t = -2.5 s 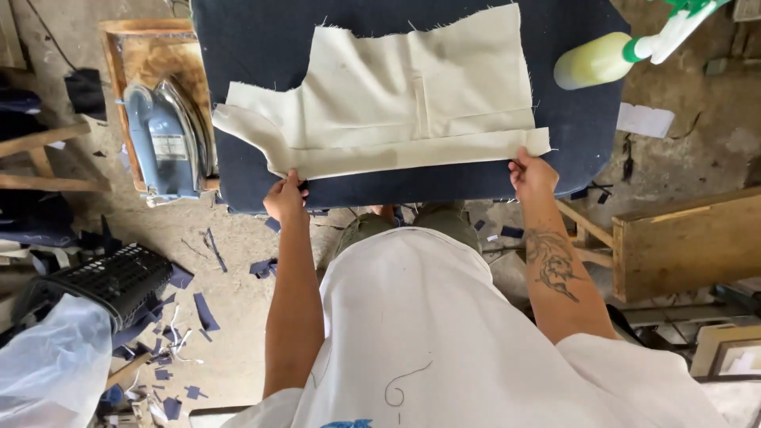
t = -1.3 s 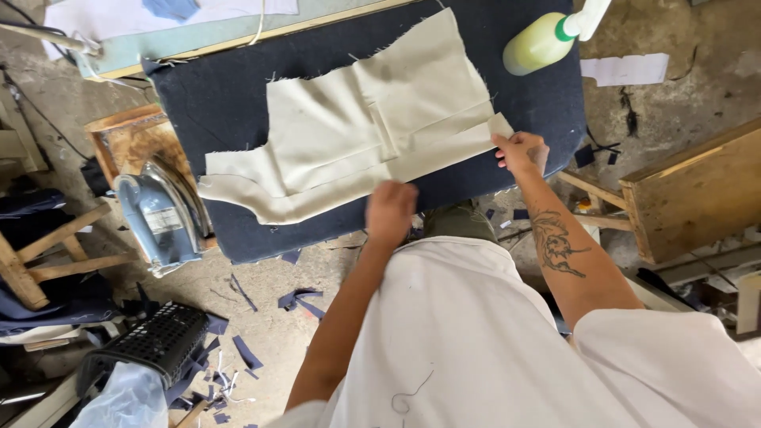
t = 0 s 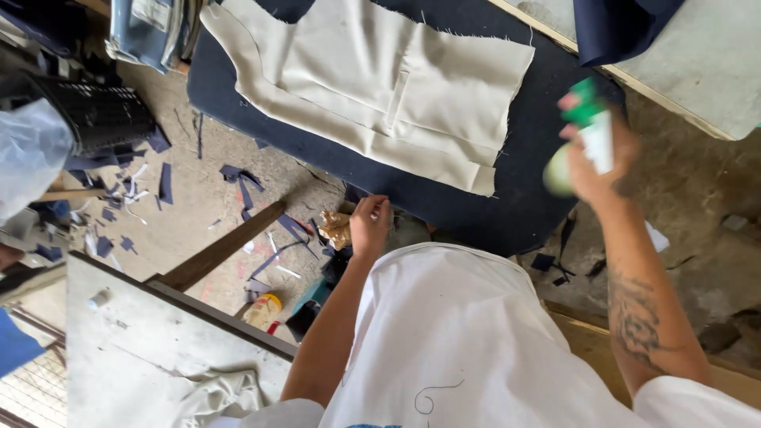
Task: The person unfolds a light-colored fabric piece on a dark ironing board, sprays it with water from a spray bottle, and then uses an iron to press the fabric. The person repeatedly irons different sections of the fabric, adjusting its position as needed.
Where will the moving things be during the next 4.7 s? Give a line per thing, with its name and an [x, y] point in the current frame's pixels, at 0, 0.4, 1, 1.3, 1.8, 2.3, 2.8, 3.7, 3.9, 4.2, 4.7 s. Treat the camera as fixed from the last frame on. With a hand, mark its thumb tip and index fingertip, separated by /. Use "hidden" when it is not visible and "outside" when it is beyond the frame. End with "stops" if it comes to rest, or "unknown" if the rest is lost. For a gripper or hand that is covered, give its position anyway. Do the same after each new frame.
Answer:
cream fabric piece: [375, 83] [379, 81] [376, 76] [363, 77] [342, 76] [332, 72] [317, 71] [295, 61] [291, 60] [292, 55] [326, 61]
spray bottle with green nozzle: [579, 149] [504, 226] [474, 222] [437, 214] [399, 202] [367, 184] [320, 165] [438, 219] [414, 210] [388, 191] [472, 262]
left hand: [388, 199]/[389, 194] [434, 166]/[419, 151] [419, 162]/[417, 150] [382, 151]/[388, 140] [355, 149]/[366, 129] [258, 106]/[261, 111] [261, 104]/[261, 104] [256, 101]/[256, 101] stops
right hand: [581, 141]/[580, 108] [501, 222]/[511, 204] [481, 217]/[484, 227] [455, 213]/[450, 206] [402, 205]/[402, 197] [378, 193]/[372, 184] [338, 178]/[329, 164] [439, 199]/[438, 190] [415, 196]/[416, 181] [392, 179]/[388, 168] [471, 239]/[482, 221]

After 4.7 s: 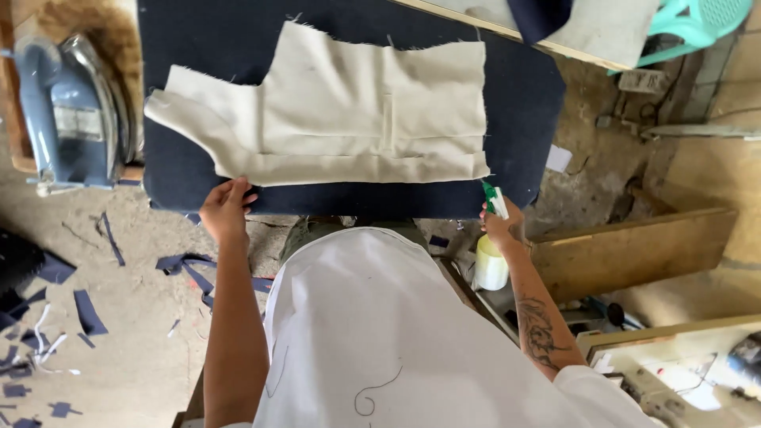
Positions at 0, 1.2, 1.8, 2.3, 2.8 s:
cream fabric piece: [339, 115] [340, 118] [313, 120] stops
spray bottle with green nozzle: [492, 238] [360, 220] [299, 220] [275, 177] [261, 131]
left hand: [244, 181]/[238, 182] [242, 179]/[240, 181] [260, 262]/[261, 260] [258, 239]/[259, 236] [179, 152]/[186, 154]
right hand: [479, 219]/[479, 200] [367, 212]/[355, 202] [299, 194]/[289, 190] [259, 160]/[250, 151] [241, 129]/[220, 94]

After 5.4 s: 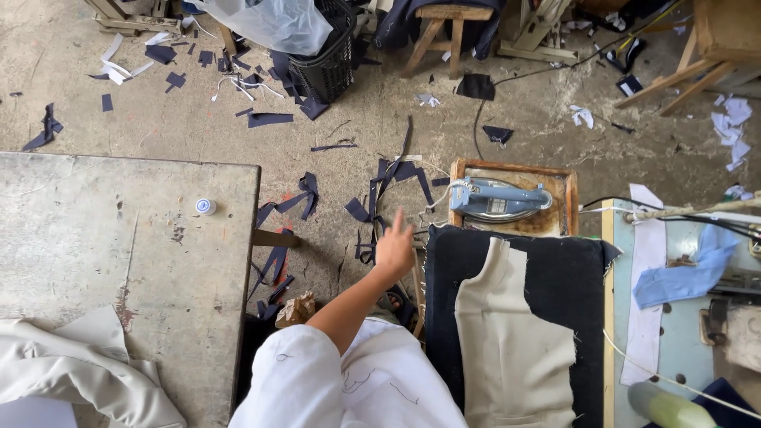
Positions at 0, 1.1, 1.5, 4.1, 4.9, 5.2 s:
cream fabric piece: [511, 351] [514, 366] [512, 371] [496, 376] [509, 386] [509, 386]
left hand: [406, 252]/[412, 232] [450, 309]/[447, 307] [438, 304]/[438, 305] unknown

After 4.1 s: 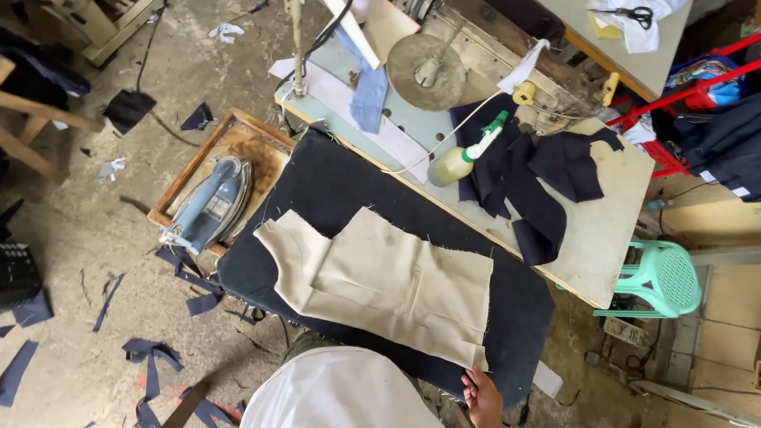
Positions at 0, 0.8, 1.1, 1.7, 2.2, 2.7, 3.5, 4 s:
blue clothes iron: [210, 204] [210, 204] [210, 204] [219, 203] [261, 346] [451, 375] [538, 366] [527, 359]

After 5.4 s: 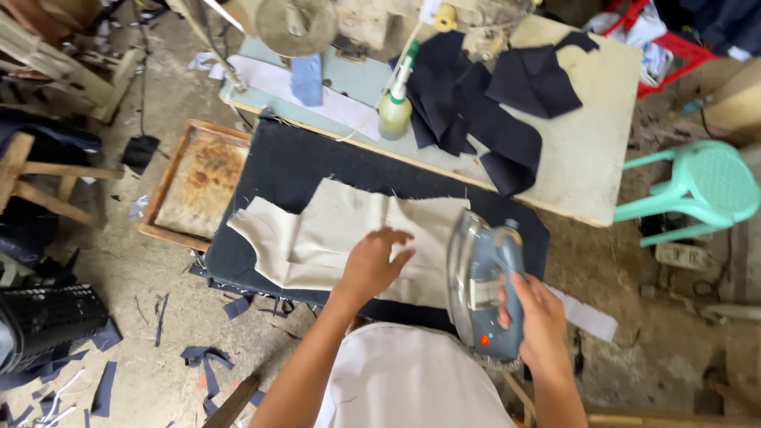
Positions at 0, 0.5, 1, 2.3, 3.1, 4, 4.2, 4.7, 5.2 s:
cream fabric piece: [347, 238] [347, 238] [347, 238] [347, 238] [373, 251] [368, 243] stops
blue clothes iron: [485, 288] [532, 307] [569, 322] [562, 294] [515, 317] [532, 330] [530, 344] [530, 333] [545, 304]
red banknote: hidden hidden hidden hidden hidden [266, 149] [256, 154] [269, 238] [378, 408]
left hand: [412, 250]/[412, 238] [387, 310]/[379, 286] outside [436, 341]/[435, 342] [451, 297]/[442, 283] [288, 160]/[294, 132] [285, 167]/[300, 140] [230, 230]/[232, 232] [374, 410]/[383, 418]

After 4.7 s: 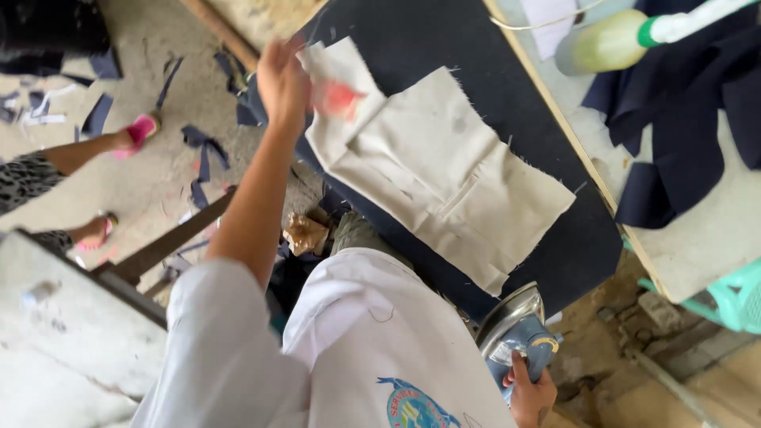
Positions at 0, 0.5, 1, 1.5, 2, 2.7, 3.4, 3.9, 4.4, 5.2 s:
blue clothes iron: [517, 339] [555, 336] [566, 331] [561, 320] [553, 319] [550, 331] [549, 336] [549, 336] [543, 330] [536, 334]
red banknote: [333, 99] [351, 310] hidden hidden hidden hidden hidden hidden hidden hidden
left hand: [292, 61]/[293, 65] [346, 310]/[351, 320] [369, 376]/[376, 349] [366, 333]/[385, 325] [358, 301]/[370, 301] [392, 306]/[393, 293] [397, 285]/[392, 269] [382, 281]/[373, 260] [361, 302]/[365, 285] [393, 290]/[396, 278]
right hand: [516, 352]/[514, 368] [556, 340]/[560, 361] [569, 332]/[572, 349] [562, 329]/[563, 346] [555, 324]/[553, 338] [549, 336]/[552, 344] [551, 345]/[552, 351] [549, 349]/[551, 354] [540, 341]/[546, 351] [541, 338]/[548, 363]

